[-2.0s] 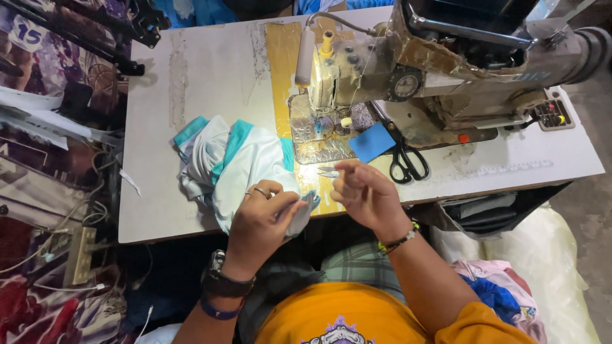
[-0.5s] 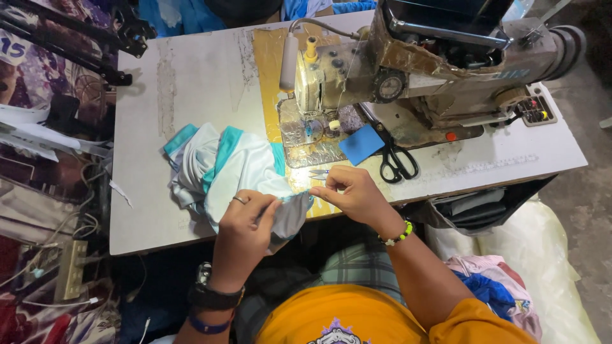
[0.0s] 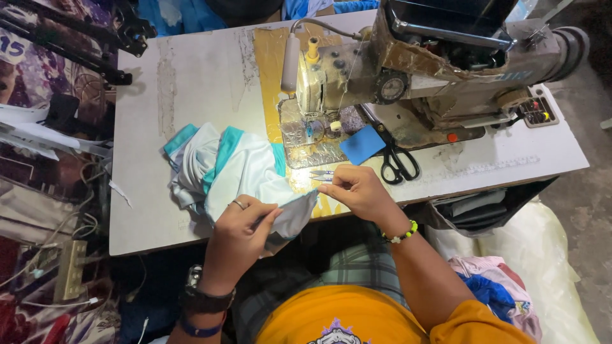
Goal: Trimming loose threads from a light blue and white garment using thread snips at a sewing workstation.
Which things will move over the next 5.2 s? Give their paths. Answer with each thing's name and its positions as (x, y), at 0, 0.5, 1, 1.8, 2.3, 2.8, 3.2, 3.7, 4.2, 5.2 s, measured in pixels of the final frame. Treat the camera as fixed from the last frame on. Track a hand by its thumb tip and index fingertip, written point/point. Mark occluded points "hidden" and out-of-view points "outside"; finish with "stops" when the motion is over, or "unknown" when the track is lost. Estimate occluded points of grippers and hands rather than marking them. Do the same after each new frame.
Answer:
left hand: (277, 214)/(276, 209) (275, 218)/(273, 217) (288, 211)/(280, 213) (299, 214)/(289, 218) (301, 212)/(298, 207) (268, 215)/(263, 208) (276, 212)/(270, 210) (276, 207)/(269, 213) (277, 204)/(274, 207) (285, 214)/(280, 216)
right hand: (319, 187)/(348, 194) (320, 188)/(348, 195) (320, 192)/(344, 198) (312, 201)/(336, 205) (318, 204)/(313, 208) (311, 194)/(320, 193) (315, 187)/(320, 186) (312, 192)/(316, 191) (315, 191)/(322, 190) (320, 189)/(328, 192)

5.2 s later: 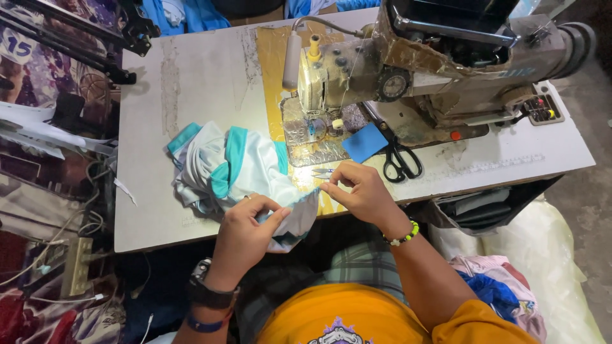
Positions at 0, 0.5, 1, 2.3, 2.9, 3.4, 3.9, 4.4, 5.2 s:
left hand: (288, 211)/(282, 213) (289, 214)/(285, 216) (289, 213)/(284, 215) (278, 212)/(280, 212) (286, 212)/(294, 207) (287, 210)/(287, 212) (283, 203)/(282, 206) (304, 204)/(300, 205) (273, 204)/(268, 207)
right hand: (322, 187)/(330, 189) (318, 191)/(330, 192) (320, 191)/(333, 194) (321, 190)/(333, 191) (327, 185)/(337, 187) (321, 191)/(332, 191) (320, 192)/(331, 192) (317, 195)/(328, 194) (326, 173)/(359, 179)

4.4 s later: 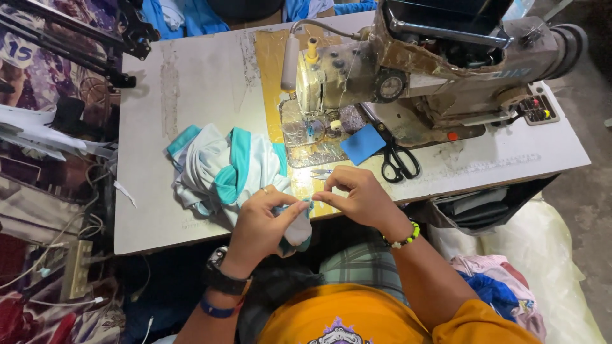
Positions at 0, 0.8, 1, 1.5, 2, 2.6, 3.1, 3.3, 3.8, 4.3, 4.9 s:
light blue and white garment with teal trim: (235, 180) (246, 181) (248, 180) (242, 175) (239, 179) (245, 174) stops
left hand: (303, 204)/(299, 205) (272, 204)/(267, 207) (271, 190)/(265, 197) (259, 189)/(257, 183) (281, 195)/(278, 193) (289, 199)/(286, 201) (294, 199)/(284, 208) (292, 198)/(290, 198) (287, 201)/(286, 199) (286, 198)/(280, 200) (290, 201)/(289, 199)
right hand: (316, 195)/(327, 194) (325, 173)/(357, 179) (328, 166)/(357, 177) (326, 172)/(346, 182) (328, 178)/(350, 189) (328, 182)/(352, 192) (325, 185)/(350, 192) (326, 185)/(352, 192) (332, 178)/(354, 193) stops

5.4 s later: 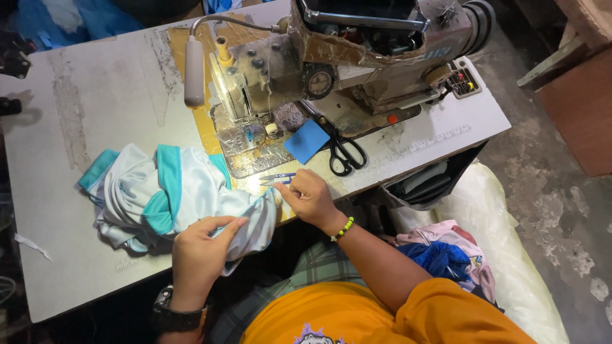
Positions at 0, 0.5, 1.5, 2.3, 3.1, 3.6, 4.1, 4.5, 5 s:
left hand: (241, 223)/(238, 223) (236, 222)/(236, 223) (250, 218)/(246, 225) (259, 219)/(257, 215) (184, 212)/(195, 209) (197, 204)/(187, 193) (230, 172)/(233, 172) (235, 209)/(229, 208) (240, 216)/(236, 210)
right hand: (277, 186)/(302, 198) (273, 190)/(298, 202) (271, 195)/(296, 205) (269, 192)/(270, 186) (265, 188)/(282, 191) (286, 178)/(294, 181) (285, 180)/(294, 182) (279, 188)/(291, 190) (278, 187)/(292, 190)

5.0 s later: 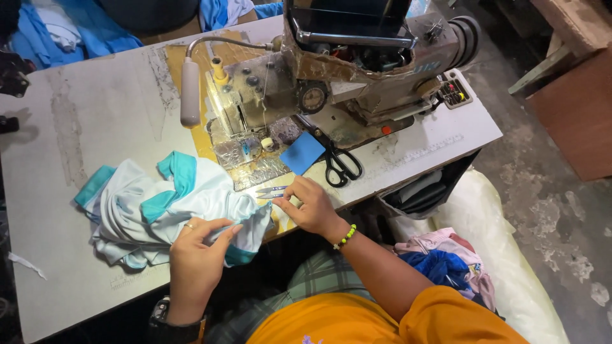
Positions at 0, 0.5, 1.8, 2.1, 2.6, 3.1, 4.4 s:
left hand: (237, 230)/(233, 224) (234, 221)/(232, 218) (236, 237)/(231, 240) (231, 235)/(228, 236) (227, 242)/(225, 244) (236, 239)/(230, 233) (256, 226)/(247, 225)

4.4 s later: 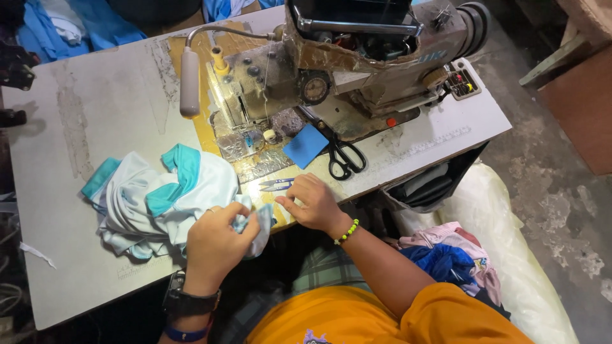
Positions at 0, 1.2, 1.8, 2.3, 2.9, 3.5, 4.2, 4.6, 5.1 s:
left hand: (257, 219)/(249, 218) (214, 221)/(211, 218) (227, 226)/(226, 228) (237, 228)/(230, 231) (234, 215)/(244, 206) (267, 213)/(263, 203) (258, 208)/(256, 208) (258, 211)/(256, 211) (219, 226)/(212, 217)
right hand: (276, 199)/(292, 203) (276, 195)/(305, 202) (280, 189)/(307, 202) (282, 189)/(307, 202) (280, 192)/(307, 203) (278, 197)/(306, 204) (277, 196)/(305, 206) (265, 200)/(262, 195) (270, 198)/(288, 203)

